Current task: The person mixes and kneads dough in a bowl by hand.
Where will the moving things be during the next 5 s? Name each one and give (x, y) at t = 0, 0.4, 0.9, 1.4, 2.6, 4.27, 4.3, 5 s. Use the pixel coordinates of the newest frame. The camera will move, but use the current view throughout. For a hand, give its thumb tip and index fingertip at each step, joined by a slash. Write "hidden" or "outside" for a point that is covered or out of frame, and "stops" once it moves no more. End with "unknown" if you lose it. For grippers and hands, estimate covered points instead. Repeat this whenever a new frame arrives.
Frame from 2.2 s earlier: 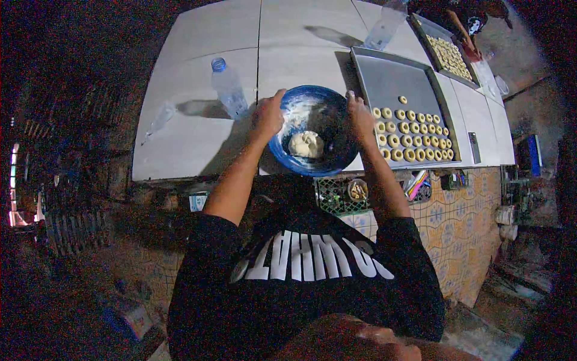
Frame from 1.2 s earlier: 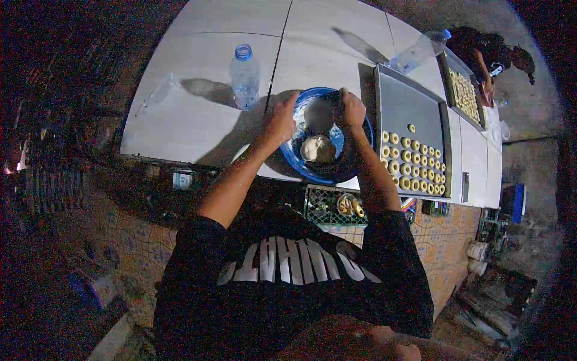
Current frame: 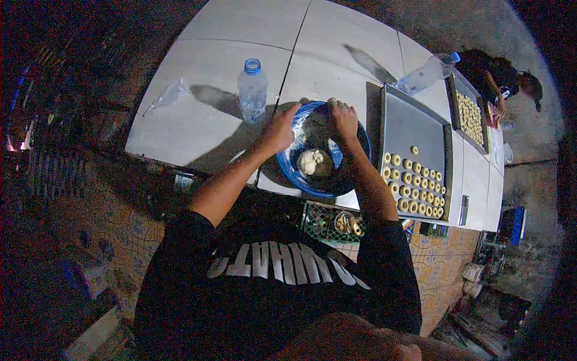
blue mixing bowl: (322, 149) (322, 148) (323, 148) (322, 148) (325, 157) (324, 159) (324, 160) (324, 165)
left hand: (290, 125)/(299, 101) (289, 126)/(298, 102) (288, 128)/(295, 107) (289, 127)/(295, 102) (292, 131)/(306, 109) (298, 133)/(310, 112) (299, 133)/(311, 113) (296, 137)/(312, 114)
right hand: (328, 114)/(331, 102) (330, 111)/(332, 102) (332, 112)/(333, 100) (320, 124)/(330, 102) (314, 157)/(316, 147) (363, 146)/(365, 127) (365, 145)/(366, 125) (333, 123)/(321, 102)

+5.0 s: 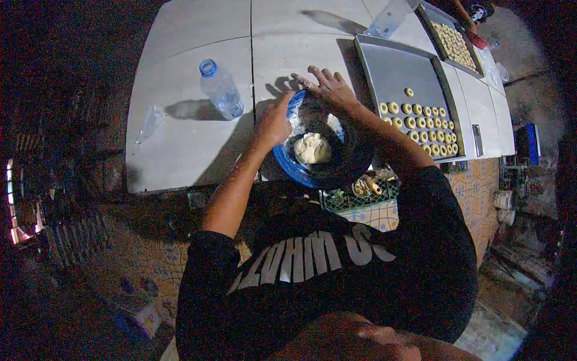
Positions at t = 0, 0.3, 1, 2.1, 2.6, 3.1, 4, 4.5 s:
lump of pale dough: (312, 149) (312, 149) (312, 149) (309, 143) (305, 141) (305, 144) (305, 140) (311, 146)
left hand: (284, 121)/(291, 92) (286, 120)/(292, 92) (287, 103)/(285, 90) (284, 104)/(277, 99) (292, 138)/(305, 123) (304, 146)/(311, 130) (305, 142)/(320, 118) (317, 143)/(316, 136)
right hand: (317, 93)/(297, 77) (312, 93)/(291, 76) (298, 98)/(277, 83) (325, 144)/(323, 135) (319, 137)/(310, 122) (315, 134)/(315, 126) (313, 133)/(311, 124) (322, 136)/(312, 131)

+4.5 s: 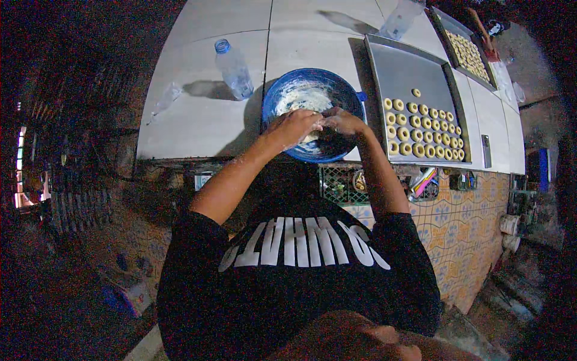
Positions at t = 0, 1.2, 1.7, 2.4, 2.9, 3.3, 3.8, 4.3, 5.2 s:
blue mixing bowl: (313, 115) (313, 115) (317, 115) (316, 114) (314, 110) (313, 106) (312, 102) (315, 109) (313, 107)
lump of pale dough: (313, 132) (317, 117) (310, 124) (306, 111) (309, 114) (308, 110) (304, 112) (307, 118) (311, 115)
left hand: (319, 129)/(319, 122) (309, 122)/(305, 111) (277, 108)/(275, 80) (278, 110)/(271, 95) (275, 113)/(266, 96) (275, 116)/(264, 98) (273, 109)/(263, 93) (275, 109)/(267, 97) (302, 125)/(303, 101)
right hand: (327, 128)/(319, 123) (329, 106)/(323, 108) (323, 112)/(321, 102) (299, 115)/(294, 95) (298, 108)/(297, 96) (294, 104)/(295, 94) (302, 87)/(302, 84) (314, 107)/(322, 107) (316, 116)/(320, 99)

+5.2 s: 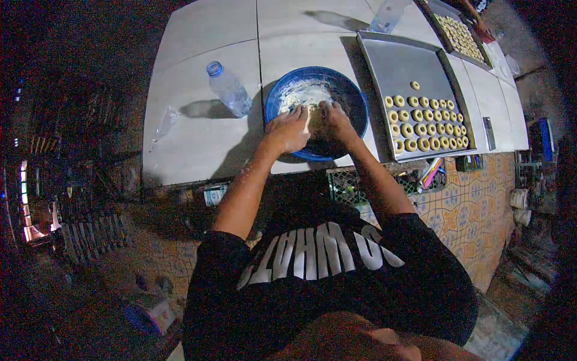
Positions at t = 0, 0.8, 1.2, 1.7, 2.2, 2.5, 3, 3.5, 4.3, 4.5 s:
lump of pale dough: (314, 122) (313, 115) (304, 109) (328, 111) (348, 118) (359, 115) (344, 117) (326, 114) (365, 111) (379, 134)
left hand: (306, 133)/(303, 108) (302, 119)/(304, 108) (294, 101)/(298, 97) (330, 114)/(326, 99) (363, 132)/(356, 98) (380, 116)/(369, 101) (334, 68)/(336, 84) (313, 53)/(333, 65) (369, 118)/(370, 100) (388, 133)/(385, 118)
right hand: (319, 123)/(321, 105) (329, 110)/(325, 107) (344, 85)/(330, 90) (339, 91)/(320, 95) (358, 100)/(332, 94) (356, 106)/(343, 98) (348, 110)/(335, 107) (375, 127)/(333, 117) (378, 108)/(371, 103) (387, 107)/(367, 99)

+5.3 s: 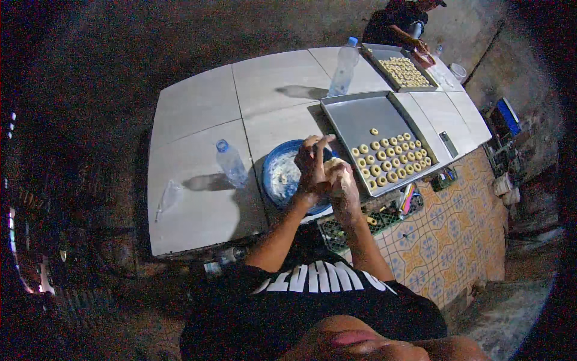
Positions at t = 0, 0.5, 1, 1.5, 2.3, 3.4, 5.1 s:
lump of pale dough: (335, 173) (339, 161) (296, 170) (302, 163) (316, 190) (321, 195) (312, 199)
left hand: (344, 165)/(330, 137) (271, 173)/(263, 164) (274, 188)/(262, 172) (275, 184)/(260, 167) (267, 186)/(256, 168) (267, 187)/(255, 166) (266, 182)/(258, 167)
right hand: (341, 169)/(331, 164) (339, 161)/(337, 153) (299, 180)/(298, 168) (303, 154)/(297, 156) (315, 184)/(314, 170) (306, 165)/(311, 160) (317, 186)/(311, 185)

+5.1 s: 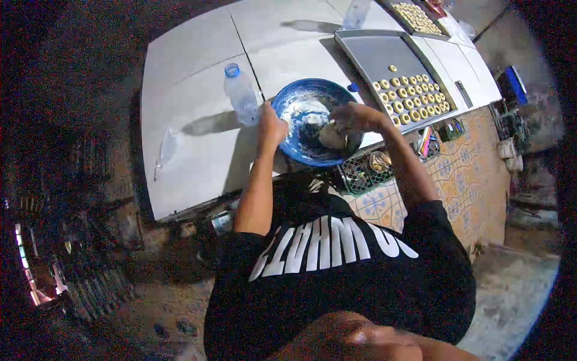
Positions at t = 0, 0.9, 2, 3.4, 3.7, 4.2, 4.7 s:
right hand: (338, 120)/(331, 120) (341, 131)/(338, 130) (312, 103)/(313, 107) (305, 97)/(311, 95) (300, 96)/(306, 90) (292, 104)/(298, 95) (284, 113)/(283, 111)

